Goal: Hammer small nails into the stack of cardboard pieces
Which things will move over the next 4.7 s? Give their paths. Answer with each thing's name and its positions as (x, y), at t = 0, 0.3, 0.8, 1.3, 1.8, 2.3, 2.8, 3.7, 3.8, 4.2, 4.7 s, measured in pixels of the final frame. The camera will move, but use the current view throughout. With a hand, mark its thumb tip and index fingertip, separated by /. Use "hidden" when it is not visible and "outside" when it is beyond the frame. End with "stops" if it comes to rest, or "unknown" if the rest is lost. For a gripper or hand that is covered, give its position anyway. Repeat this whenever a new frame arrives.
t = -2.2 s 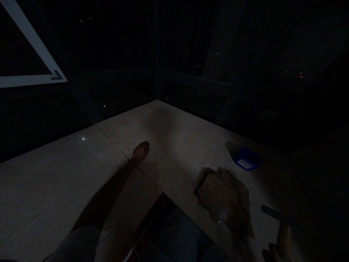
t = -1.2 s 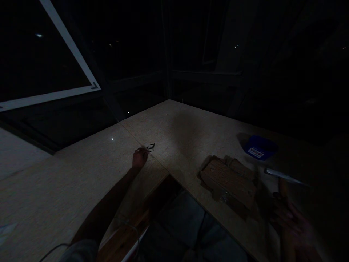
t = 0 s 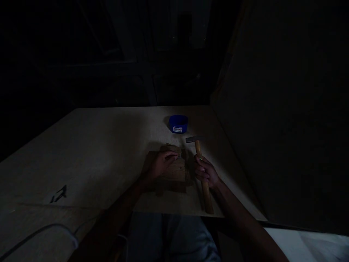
hammer with wooden handle: (201, 164) (198, 164) (195, 166) (192, 168) (192, 169) (192, 170) (194, 168) (196, 177) (193, 181) (193, 179) (195, 177)
left hand: (177, 156)/(179, 156) (174, 157)/(176, 156) (169, 159)/(172, 158) (170, 161)/(173, 160) (175, 161)/(177, 160) (176, 161)/(179, 160) (177, 162)/(178, 156) (177, 164)/(177, 156) stops
right hand: (197, 158)/(199, 162) (190, 160)/(193, 163) (185, 166)/(190, 165) (182, 166)/(187, 165) (182, 168)/(184, 165) (183, 169)/(186, 167) (187, 164)/(189, 165) (188, 173)/(189, 180) (186, 175)/(189, 181) (185, 175)/(187, 181) (187, 171)/(189, 177)

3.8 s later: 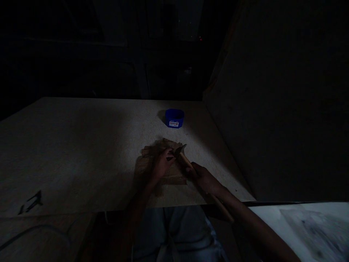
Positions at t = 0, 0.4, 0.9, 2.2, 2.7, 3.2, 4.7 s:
hammer with wooden handle: (194, 172) (194, 171) (196, 169) (198, 167) stops
left hand: (175, 158)/(174, 151) (174, 158)/(174, 152) (174, 158)/(173, 149) (174, 158)/(173, 149) (177, 160)/(171, 144) stops

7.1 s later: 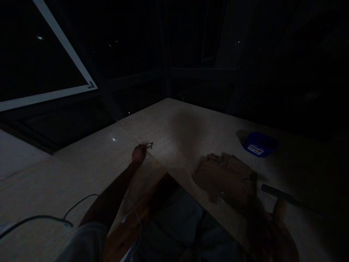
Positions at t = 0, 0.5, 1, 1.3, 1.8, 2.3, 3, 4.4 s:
hammer with wooden handle: (278, 218) (277, 219) (276, 222) (275, 224) (274, 223) (270, 220) stops
small dark nail: hidden (146, 147) (153, 143) (183, 142) (237, 168) (244, 175) stops
left hand: (146, 148)/(148, 147) (145, 148)/(147, 149) (149, 141)/(150, 142) (181, 141)/(181, 140) (236, 167)/(235, 164) (240, 174)/(244, 173) stops
right hand: (265, 210)/(261, 217) (262, 210)/(263, 217) (265, 210)/(268, 227) (267, 210)/(266, 222) (267, 208)/(264, 217) (262, 206)/(259, 214) stops

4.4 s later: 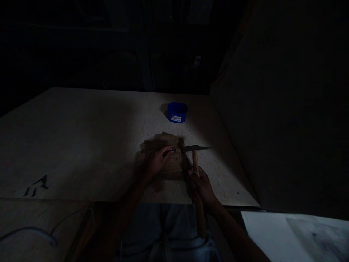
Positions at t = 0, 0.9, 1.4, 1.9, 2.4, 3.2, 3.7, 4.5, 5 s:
hammer with wooden handle: (197, 175) (187, 169) (192, 165) (193, 162) (195, 163) (187, 165) (188, 166) (189, 167) (192, 165)
right hand: (190, 169)/(192, 174) (182, 163)/(182, 169) (184, 162)/(184, 169) (185, 160)/(185, 167) (186, 158)/(190, 166) (182, 158)/(179, 161) (183, 157)/(180, 162) (185, 161)/(184, 170) (188, 158)/(187, 170)

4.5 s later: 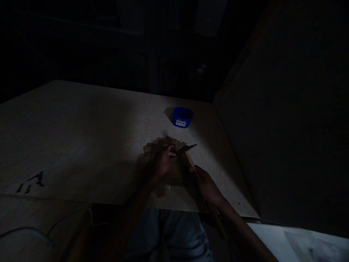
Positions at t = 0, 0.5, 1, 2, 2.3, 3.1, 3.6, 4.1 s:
hammer with wooden handle: (194, 173) (197, 172) (202, 175) (200, 177) (202, 178) (203, 174) (203, 174) (202, 178)
small dark nail: hidden hidden hidden hidden hidden hidden (25, 192) (125, 150)
left hand: (178, 157)/(175, 146) (179, 156)/(176, 146) (176, 159)/(176, 143) (154, 141)/(153, 135) (132, 146)/(130, 141) unknown
right hand: (191, 167)/(189, 176) (194, 164)/(192, 177) (201, 166)/(197, 175) (197, 171)/(195, 183) (198, 171)/(196, 184) (198, 175)/(198, 183) (197, 174)/(198, 181) (197, 172)/(197, 185)

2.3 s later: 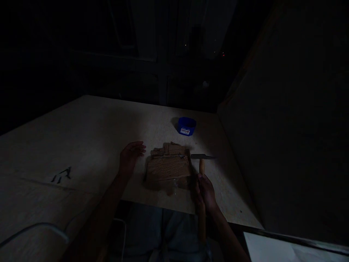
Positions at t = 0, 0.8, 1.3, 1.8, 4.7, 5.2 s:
small dark nail: hidden hidden (59, 181) (136, 152) (181, 158) (180, 159)

